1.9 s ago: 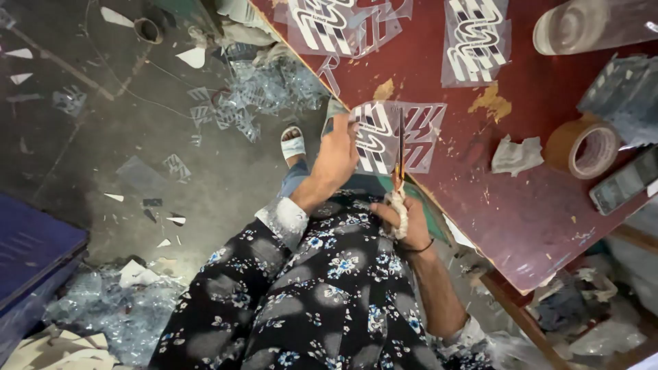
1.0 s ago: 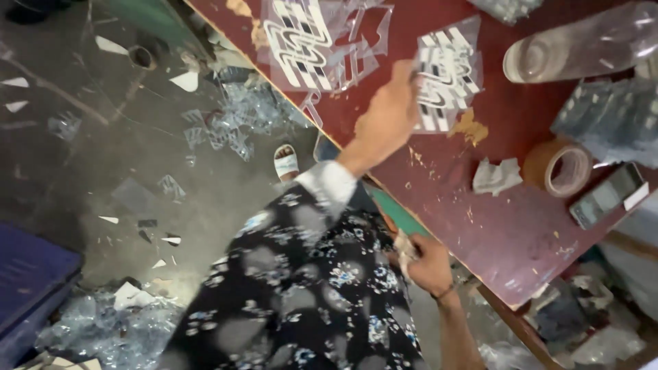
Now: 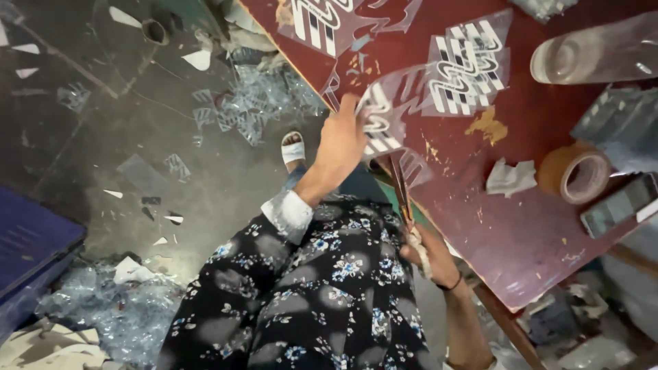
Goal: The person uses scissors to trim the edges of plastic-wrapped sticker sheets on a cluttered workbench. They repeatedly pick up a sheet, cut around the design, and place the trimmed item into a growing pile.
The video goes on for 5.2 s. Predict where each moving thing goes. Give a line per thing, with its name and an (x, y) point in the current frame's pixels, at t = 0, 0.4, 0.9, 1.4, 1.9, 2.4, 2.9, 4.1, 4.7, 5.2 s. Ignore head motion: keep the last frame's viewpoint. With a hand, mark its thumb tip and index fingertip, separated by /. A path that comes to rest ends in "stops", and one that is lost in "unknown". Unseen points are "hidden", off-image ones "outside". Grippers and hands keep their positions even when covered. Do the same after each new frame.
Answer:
scissors with cloth-wrapped handles: (407, 211) (409, 196) (407, 190) (406, 185) (455, 205) (437, 223) (395, 199) (392, 182) (395, 171) (406, 170)
clear sheet with striped sticker: (378, 119) (385, 131) (379, 148) (376, 156) (356, 153) (455, 71) stops
clear sheet with striped sticker: (319, 18) (319, 18) (319, 18) (319, 18) (319, 18) (319, 18) (322, 50) (354, 119) (356, 137) (339, 144)
left hand: (363, 114)/(358, 106) (362, 130)/(364, 115) (365, 141)/(365, 127) (370, 148)/(363, 137) (345, 143)/(337, 135) (428, 43)/(404, 6) (324, 45)/(313, 37) (356, 115)/(344, 115) (358, 135)/(347, 126) (337, 144)/(327, 136)
right hand: (400, 251)/(407, 241) (395, 224)/(396, 220) (385, 217)/(394, 224) (381, 214)/(393, 219) (429, 226)/(445, 225) (418, 244)/(432, 237) (387, 250)/(395, 221) (368, 210)/(384, 220) (371, 201)/(385, 209) (382, 194)/(394, 204)

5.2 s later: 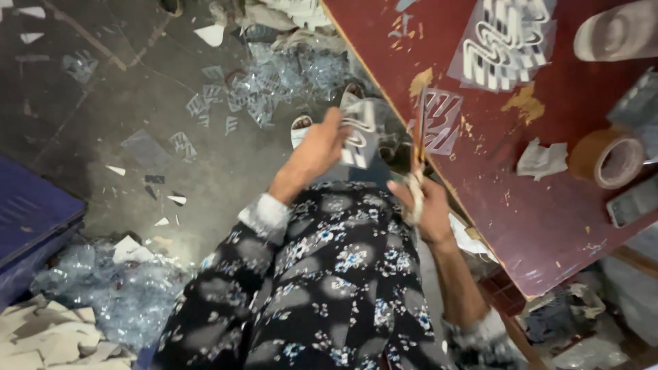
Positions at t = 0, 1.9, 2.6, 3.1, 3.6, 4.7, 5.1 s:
scissors with cloth-wrapped handles: (418, 162) (456, 185) (472, 235) (476, 225) (428, 193) (384, 161) (378, 162)
clear sheet with striped sticker: (358, 133) (516, 11) stops
bunch of clear sticker sheets: hidden outside outside (407, 21) outside stops
clear sheet with striped sticker: hidden hidden hidden hidden (388, 52) (360, 85) (357, 83)
left hand: (348, 132)/(338, 123) outside outside (336, 73)/(323, 76) (354, 42)/(364, 30) (355, 103)/(339, 92) (352, 100)/(336, 89)
right hand: (392, 186)/(403, 196) (429, 190)/(440, 204) (450, 221)/(457, 233) (449, 213)/(469, 221) (406, 220)/(427, 213) (360, 190)/(369, 190) (350, 193)/(364, 184)

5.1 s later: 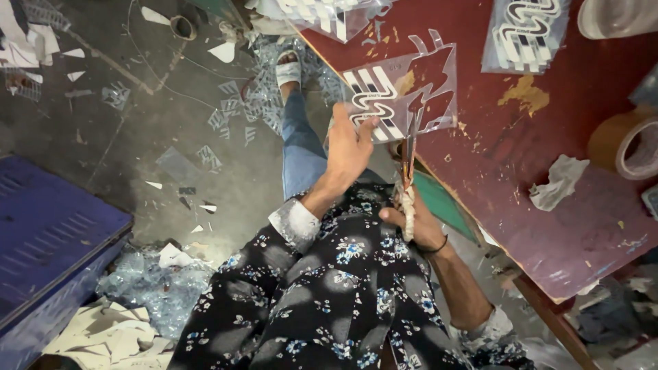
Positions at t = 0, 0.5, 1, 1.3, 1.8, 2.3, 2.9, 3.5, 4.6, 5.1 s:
scissors with cloth-wrapped handles: (407, 175) (411, 171) (414, 158) (414, 177) (417, 155) (420, 192) (437, 166) (418, 175) (400, 145) (459, 147)
clear sheet with striped sticker: (374, 104) (370, 113) (368, 135) (348, 120) (358, 128) (519, 27) outside stops
clear sheet with striped sticker: hidden hidden hidden hidden hidden outside outside (367, 70) (363, 101) (354, 100)
left hand: (373, 118)/(356, 109) (371, 127)/(355, 117) (367, 144)/(352, 130) (357, 134)/(345, 128) (354, 141)/(342, 132) (465, 44)/(461, 24) outside (360, 82)/(342, 71) (361, 118)/(342, 102) (354, 112)/(336, 100)
right hand: (380, 209)/(394, 198) (389, 202)/(401, 207) (389, 190)/(395, 192) (401, 208)/(407, 211) (401, 188)/(412, 189) (413, 215)/(435, 212) (421, 197)/(434, 198) (407, 202)/(412, 196) (378, 174)/(391, 182) (427, 174)/(439, 182)

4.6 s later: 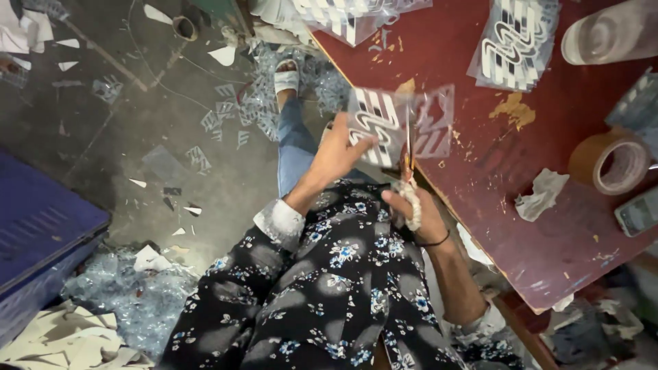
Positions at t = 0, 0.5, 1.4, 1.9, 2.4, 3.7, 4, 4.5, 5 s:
scissors with cloth-wrapped handles: (407, 170) (461, 176) (445, 188) hidden hidden hidden (496, 165) (487, 174) (432, 174)
clear sheet with striped sticker: (375, 126) (369, 124) (527, 41) stops
clear sheet with striped sticker: hidden hidden outside (360, 21) (409, 96) hidden (391, 82) (391, 95) (397, 110)
left hand: (374, 141)/(356, 125) (369, 135)/(352, 122) outside (365, 61)/(357, 34) (387, 123)/(381, 80) (415, 102)/(429, 70) (383, 84)/(376, 86) (382, 89)/(373, 92) (389, 100)/(375, 105)
right hand: (385, 195)/(396, 204) (430, 198)/(440, 207) (427, 215)/(440, 219) unknown

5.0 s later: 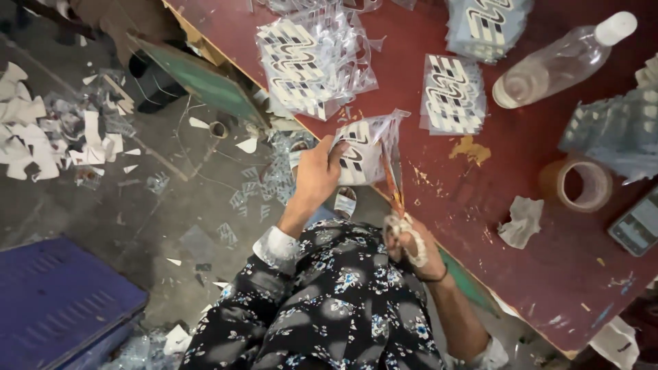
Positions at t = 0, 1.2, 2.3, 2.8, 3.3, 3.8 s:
scissors with cloth-wrapped handles: (398, 203) (375, 182) (361, 188) (328, 204) (346, 186) (479, 230)
clear sheet with striped sticker: (355, 152) (305, 162) (295, 148) (203, 141) (240, 150) (460, 79)
left hand: (346, 145)/(337, 150) (309, 147)/(302, 149) (302, 134)/(304, 127) (241, 130)/(252, 121) (263, 143)/(269, 140) (435, 73)/(431, 66)
right hand: (404, 233)/(388, 224) (360, 218)/(367, 214) (345, 231)/(354, 224) (332, 246)/(322, 234) (334, 223)/(349, 241) (454, 241)/(454, 248)

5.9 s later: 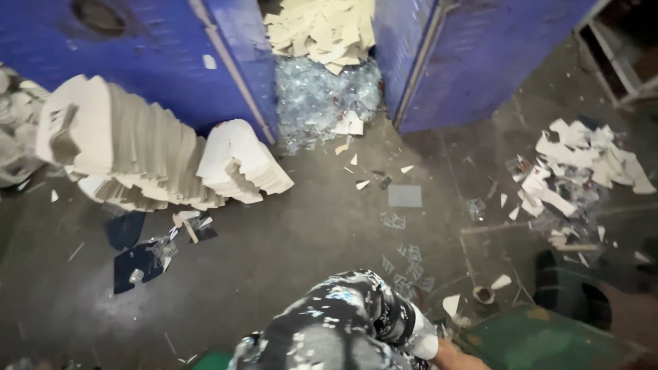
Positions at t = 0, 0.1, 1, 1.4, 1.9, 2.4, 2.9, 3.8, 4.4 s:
small stack of clear sticker sheets: hidden hidden (608, 306) (614, 341) (592, 355) (590, 345) (640, 366) (614, 358) (622, 367)
left hand: (498, 291)/(509, 275) (523, 296)/(536, 288) (634, 269)/(652, 326) (649, 318)/(651, 361) (648, 351)/outside (633, 316)/(637, 368) (641, 331)/outside (646, 339)/outside (622, 345)/outside

